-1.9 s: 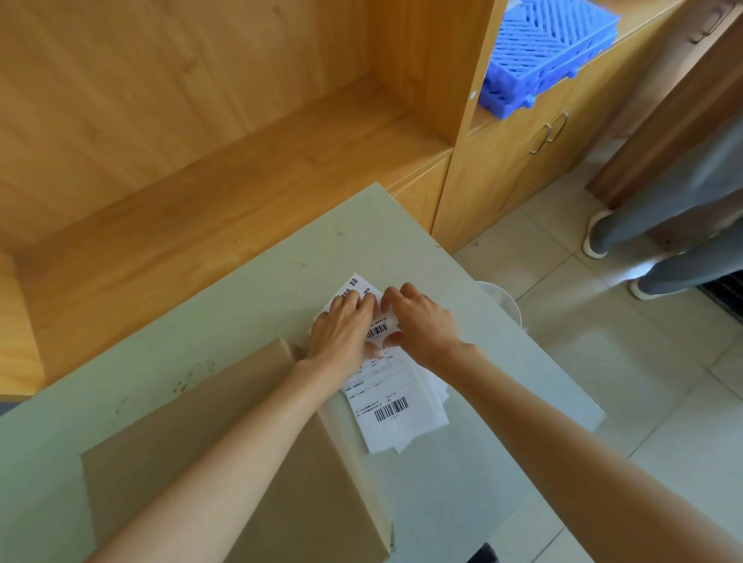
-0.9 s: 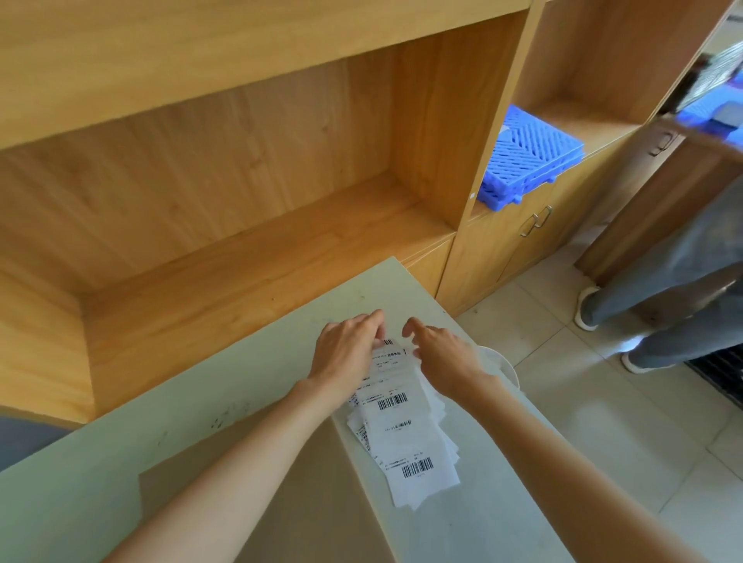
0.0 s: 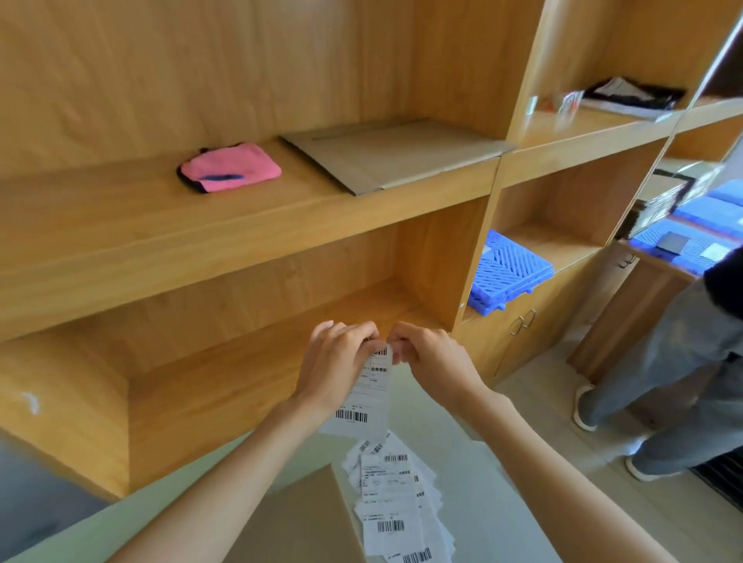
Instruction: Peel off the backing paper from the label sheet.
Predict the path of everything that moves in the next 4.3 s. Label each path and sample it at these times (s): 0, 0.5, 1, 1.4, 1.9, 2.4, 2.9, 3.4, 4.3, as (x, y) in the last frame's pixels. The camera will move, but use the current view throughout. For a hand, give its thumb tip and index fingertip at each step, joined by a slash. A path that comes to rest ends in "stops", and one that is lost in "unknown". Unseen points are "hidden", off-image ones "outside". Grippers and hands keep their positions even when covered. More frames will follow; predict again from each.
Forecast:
white shipping label with barcodes: (359, 392) (201, 299) outside outside outside outside outside outside outside
left hand: (388, 340)/(374, 350) (230, 175)/(227, 216) outside outside outside outside outside outside outside
right hand: (411, 346)/(398, 354) (279, 195)/(264, 215) (68, 58)/(27, 90) outside outside outside outside outside outside

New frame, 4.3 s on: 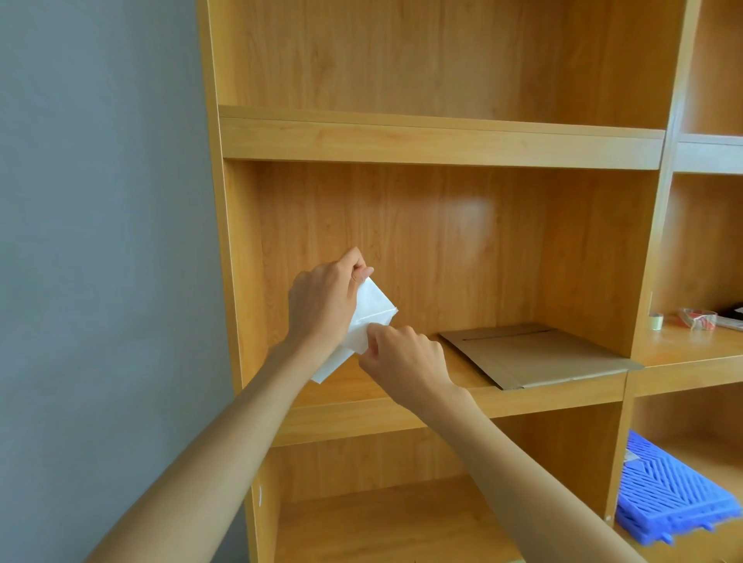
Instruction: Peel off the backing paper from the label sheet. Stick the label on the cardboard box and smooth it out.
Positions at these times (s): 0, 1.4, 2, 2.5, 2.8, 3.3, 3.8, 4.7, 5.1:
white shipping label with barcodes: (358, 316) (364, 301) (384, 359) (445, 450) (477, 498) outside outside outside outside
white glossy backing paper: (362, 334) (421, 523) (412, 494) (455, 504) outside outside outside outside outside
left hand: (368, 262)/(353, 277) (371, 218)/(359, 233) (399, 291)/(386, 305) (458, 400)/(450, 407) (483, 453)/(477, 460) (499, 525)/(491, 534) (505, 539)/(497, 548) (391, 524)/(394, 545) (370, 521)/(359, 549)
right hand: (379, 347)/(386, 353) (406, 464)/(414, 463) (434, 422)/(437, 438) (486, 445)/(487, 445) (541, 521)/(545, 535) outside outside (386, 549)/(398, 542) (358, 552)/(367, 543)

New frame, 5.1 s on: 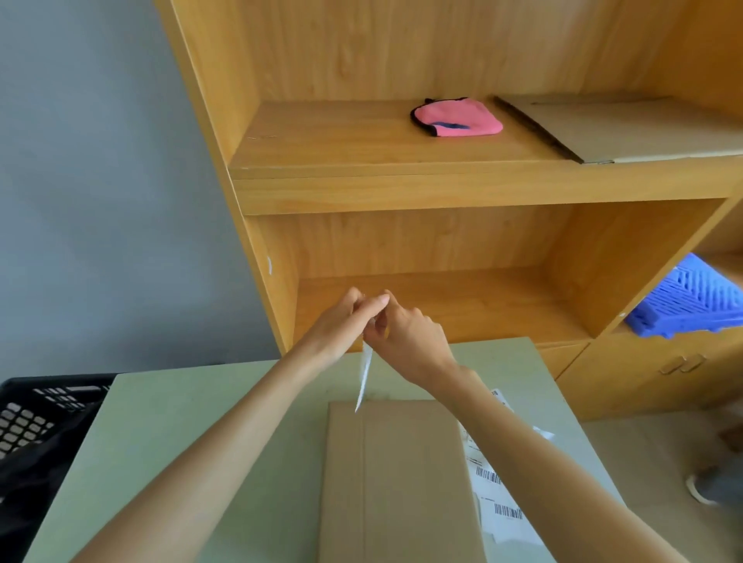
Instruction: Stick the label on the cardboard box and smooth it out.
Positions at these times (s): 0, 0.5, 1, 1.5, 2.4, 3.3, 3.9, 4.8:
white shipping label with barcodes: (365, 367) (380, 382) (385, 389) (385, 393) (390, 455) (392, 467) stops
left hand: (383, 293)/(369, 317) (375, 325)/(354, 338) (383, 325)/(379, 330) (377, 319)/(363, 339) (386, 390)/(370, 402) (387, 411)/(373, 414) (382, 408)/(362, 412) (355, 405)/(344, 404)
right hand: (367, 319)/(378, 313) (405, 328)/(399, 328) (405, 333)/(392, 328) (411, 340)/(399, 335) (395, 393)/(403, 398) (392, 407)/(407, 411) (392, 409)/(410, 415) (422, 402)/(435, 423)

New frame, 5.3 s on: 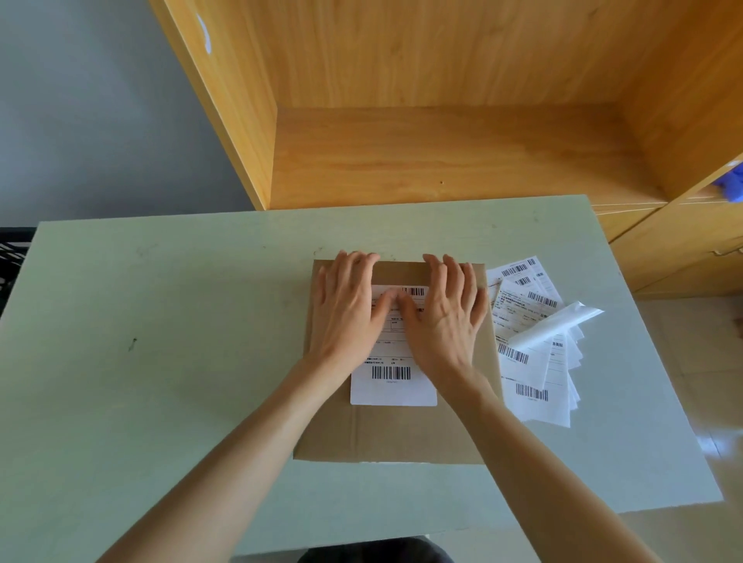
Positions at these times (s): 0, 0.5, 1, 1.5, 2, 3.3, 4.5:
left hand: (389, 288)/(374, 259) (367, 294)/(371, 263) (372, 307)/(351, 278) (358, 322)/(353, 288) (370, 347)/(357, 311) (365, 374)/(356, 335) (413, 308)/(419, 291)
right hand: (402, 292)/(429, 257) (425, 294)/(436, 264) (400, 301)/(424, 261) (427, 310)/(435, 272) (414, 339)/(435, 294) (448, 374)/(465, 329) (443, 330)/(440, 297)

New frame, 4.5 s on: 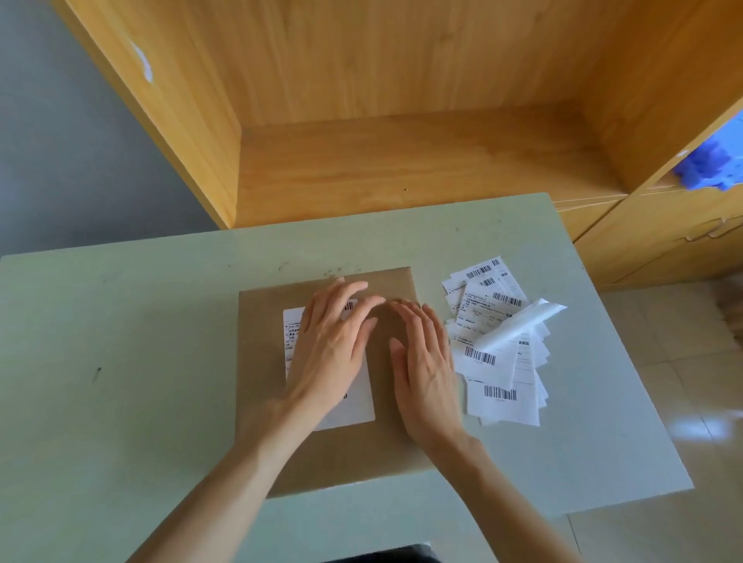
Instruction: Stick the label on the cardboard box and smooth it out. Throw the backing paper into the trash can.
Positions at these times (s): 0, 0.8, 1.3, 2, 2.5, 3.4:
white glossy backing paper: (517, 325) (526, 323) (572, 311) (726, 302) (668, 343) (601, 353)
left hand: (368, 318)/(376, 300) (516, 324)/(522, 308) (561, 305)/(569, 295) (701, 284)/(718, 286) (651, 328)/(659, 328) (626, 315)/(690, 302)
right hand: (399, 338)/(395, 305) (559, 342)/(529, 301) (578, 323)/(576, 302) outside (706, 352)/(683, 344) (617, 372)/(602, 357)

